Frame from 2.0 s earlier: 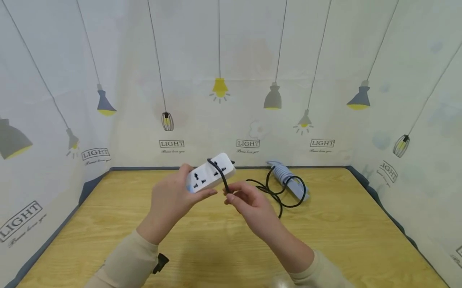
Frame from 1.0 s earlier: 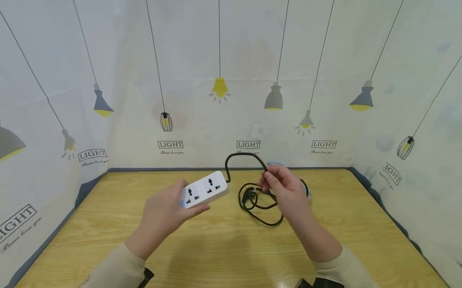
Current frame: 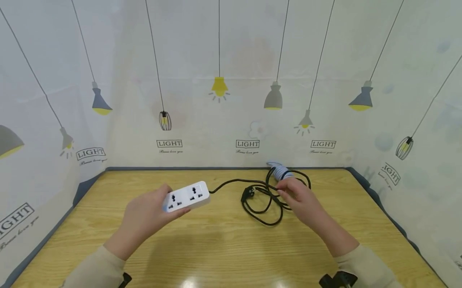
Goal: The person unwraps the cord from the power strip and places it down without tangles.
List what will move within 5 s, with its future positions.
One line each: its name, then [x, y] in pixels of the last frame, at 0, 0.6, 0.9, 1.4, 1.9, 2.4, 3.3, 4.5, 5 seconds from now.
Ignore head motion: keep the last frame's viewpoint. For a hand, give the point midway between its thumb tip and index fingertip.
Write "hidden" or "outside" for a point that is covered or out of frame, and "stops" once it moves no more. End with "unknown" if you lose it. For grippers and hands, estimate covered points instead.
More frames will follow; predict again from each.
white power strip with black cord: [182, 198] [189, 204] [192, 205] [190, 212] [189, 215] [184, 209] [178, 200] [174, 186] [174, 184]
left hand: [183, 201] [190, 206] [193, 208] [189, 214] [186, 215] [181, 209] [175, 200] [173, 186] [173, 185]
right hand: [275, 188] [266, 196] [263, 200] [257, 206] [256, 207] [252, 208] [224, 208] [213, 196] [211, 194]

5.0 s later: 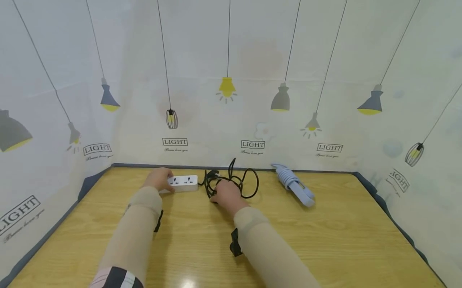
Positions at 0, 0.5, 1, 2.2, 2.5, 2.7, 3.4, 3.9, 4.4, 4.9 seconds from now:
left hand: [177, 183] [177, 181] [180, 176] [208, 179] [217, 183] [222, 186] [246, 192] [254, 196] [260, 200] [260, 201]
right hand: [215, 193] [215, 195] [217, 189] [270, 192] [289, 190] [297, 190] [302, 189] [297, 192] [294, 194] [289, 195]

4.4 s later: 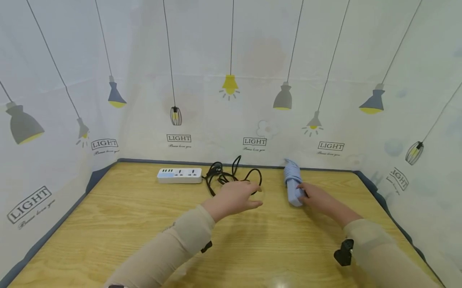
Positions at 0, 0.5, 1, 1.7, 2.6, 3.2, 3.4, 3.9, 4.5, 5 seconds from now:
light blue power strip with wrapped cord: [294, 183] [292, 187] [283, 192] [264, 193] [251, 190] [243, 185] [243, 187] [248, 172] [248, 167] [249, 167]
left hand: [260, 196] [261, 197] [261, 196] [260, 196] [252, 185] [241, 184] [242, 186] [242, 174] [243, 171] [244, 171]
right hand: [295, 191] [290, 192] [280, 196] [262, 193] [248, 187] [238, 183] [239, 184] [242, 174] [242, 170] [245, 171]

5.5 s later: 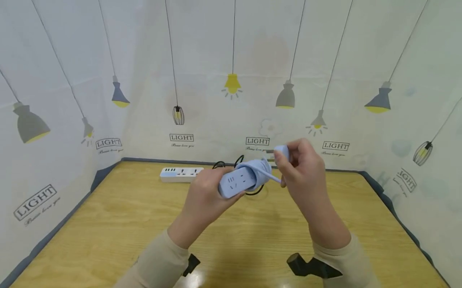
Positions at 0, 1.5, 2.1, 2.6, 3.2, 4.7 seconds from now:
light blue power strip with wrapped cord: [244, 177] [221, 164] [223, 168] [233, 173] [233, 175] [226, 173]
left hand: [240, 178] [216, 168] [218, 172] [226, 178] [225, 181] [213, 179]
right hand: [275, 154] [237, 219] [261, 186] [262, 173] [251, 175] [234, 193]

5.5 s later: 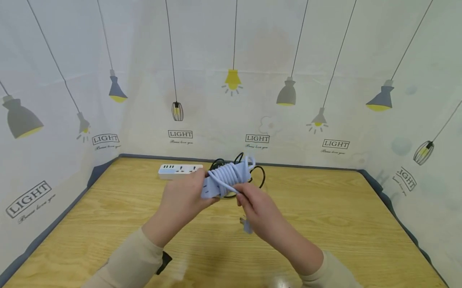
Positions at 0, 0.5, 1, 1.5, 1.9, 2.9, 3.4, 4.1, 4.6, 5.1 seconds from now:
light blue power strip with wrapped cord: [225, 178] [226, 198] [228, 214] [229, 214] [226, 206] [210, 189] [208, 195] [211, 211] [215, 219] [215, 198]
left hand: [213, 186] [215, 203] [217, 213] [217, 215] [214, 207] [201, 197] [199, 202] [201, 212] [205, 216] [205, 204]
right hand: [235, 193] [239, 197] [249, 193] [254, 191] [260, 191] [268, 209] [284, 199] [298, 174] [296, 175] [288, 185]

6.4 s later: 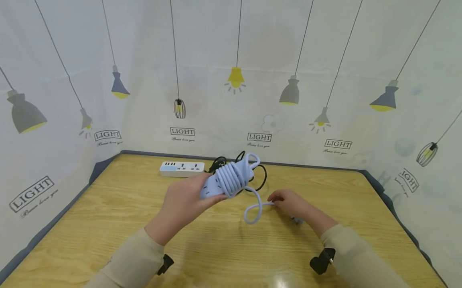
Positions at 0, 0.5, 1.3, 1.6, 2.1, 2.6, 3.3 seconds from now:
light blue power strip with wrapped cord: [228, 178] [230, 176] [231, 174] [234, 171] [234, 174] [232, 174] [229, 189]
left hand: [219, 187] [221, 185] [225, 183] [229, 180] [225, 180] [226, 183] [222, 195]
right hand: [270, 199] [270, 186] [240, 191] [240, 190] [239, 193] [239, 194] [244, 196]

